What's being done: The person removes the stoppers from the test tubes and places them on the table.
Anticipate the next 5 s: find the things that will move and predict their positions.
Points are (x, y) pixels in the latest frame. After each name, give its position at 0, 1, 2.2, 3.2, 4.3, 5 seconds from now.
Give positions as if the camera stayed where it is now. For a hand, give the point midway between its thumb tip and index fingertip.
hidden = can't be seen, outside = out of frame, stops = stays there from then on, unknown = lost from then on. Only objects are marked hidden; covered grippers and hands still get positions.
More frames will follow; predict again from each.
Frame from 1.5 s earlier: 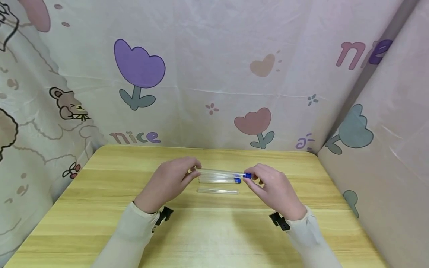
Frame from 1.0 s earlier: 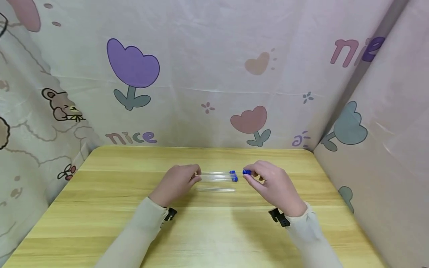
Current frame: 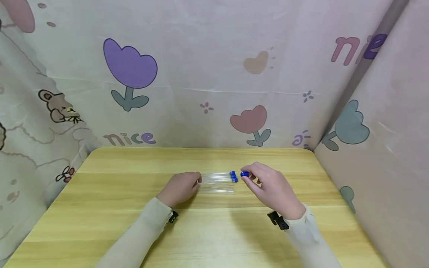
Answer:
blue stopper: (245, 174) (244, 173) (259, 169) (272, 190) hidden hidden
left hand: (195, 185) (194, 190) (189, 177) (189, 181) (184, 170) (187, 176)
right hand: (238, 178) (238, 177) (255, 171) (268, 194) (244, 177) (242, 181)

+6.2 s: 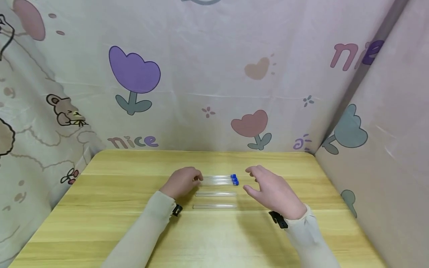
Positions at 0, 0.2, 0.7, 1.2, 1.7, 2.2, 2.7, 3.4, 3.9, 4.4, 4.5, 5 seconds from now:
clear test tube: (217, 183) (217, 183) (217, 183) (219, 175) (220, 175) (218, 173) (217, 174) (217, 172) (215, 174) (213, 176) (212, 176) (209, 176)
blue stopper: (236, 183) (236, 183) (236, 183) (241, 171) (247, 172) (246, 173) (243, 174) (244, 170) (241, 172) (239, 176) (237, 177) (234, 183)
left hand: (196, 184) (196, 185) (197, 188) (197, 180) (194, 180) (191, 178) (192, 179) (192, 178) (189, 180) (187, 181) (186, 181) (183, 174)
right hand: (242, 182) (241, 181) (241, 181) (241, 179) (240, 176) (239, 177) (237, 177) (238, 174) (236, 176) (234, 181) (233, 182) (228, 187)

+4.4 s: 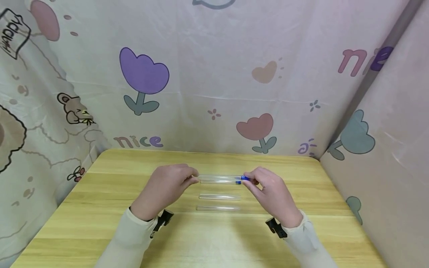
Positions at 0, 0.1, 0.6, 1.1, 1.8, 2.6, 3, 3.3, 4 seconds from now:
clear test tube: (219, 177) (219, 177) (215, 178) (220, 177) (222, 175) (223, 184) (222, 189) (222, 193) (221, 195)
blue stopper: (246, 178) (244, 179) (239, 184) (246, 176) (253, 175) (258, 174) (257, 177) stops
left hand: (193, 182) (192, 182) (189, 174) (193, 181) (196, 180) (204, 186) (203, 187) (202, 189) (198, 189)
right hand: (240, 183) (239, 184) (234, 189) (241, 182) (247, 179) (249, 179) (248, 181) stops

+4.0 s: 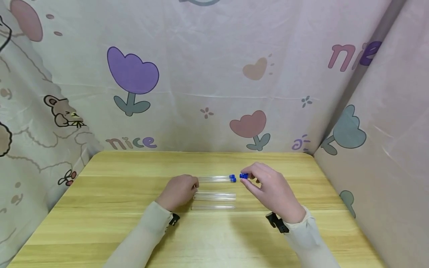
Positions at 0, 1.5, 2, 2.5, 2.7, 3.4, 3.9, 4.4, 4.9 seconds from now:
blue stopper: (244, 176) (246, 180) (256, 194) (258, 198) stops
left hand: (192, 189) (188, 179) (190, 180) (191, 183) (191, 183) (188, 173) (186, 174) stops
right hand: (238, 180) (244, 184) (253, 198) (255, 202) (250, 198) (238, 174) (238, 177) stops

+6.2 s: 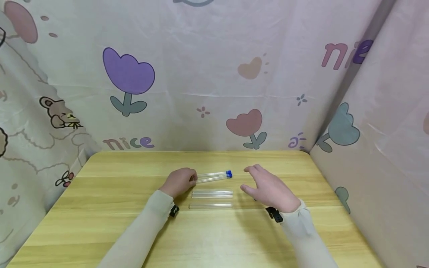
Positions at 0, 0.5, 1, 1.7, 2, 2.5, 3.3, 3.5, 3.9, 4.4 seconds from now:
clear test tube: (212, 179) (213, 181) (211, 174) (213, 170) stops
blue stopper: (230, 176) (231, 178) (232, 169) (239, 167) (241, 166) (241, 166) (242, 166) (240, 167) stops
left hand: (191, 184) (192, 184) (188, 179) (188, 175) (189, 176) (189, 175) (186, 172) stops
right hand: (240, 179) (239, 180) (237, 177) (233, 170) (235, 169) (235, 170) (235, 172) stops

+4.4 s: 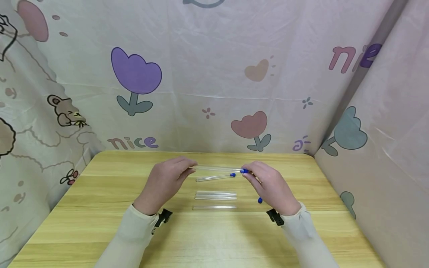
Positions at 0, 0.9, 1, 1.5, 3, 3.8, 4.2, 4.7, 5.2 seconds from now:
clear test tube: (219, 169) (217, 170) (218, 170) (218, 170) (218, 169) (218, 168) (216, 165) (210, 162) (214, 178)
blue stopper: (245, 171) (244, 174) (244, 173) (244, 173) (246, 170) (246, 169) (248, 167) (258, 160) (255, 162)
left hand: (191, 170) (190, 169) (190, 170) (190, 170) (191, 172) (191, 171) (187, 165) (184, 167) (194, 179)
right hand: (239, 175) (237, 178) (238, 177) (238, 177) (240, 175) (240, 174) (244, 170) (252, 164) (249, 165)

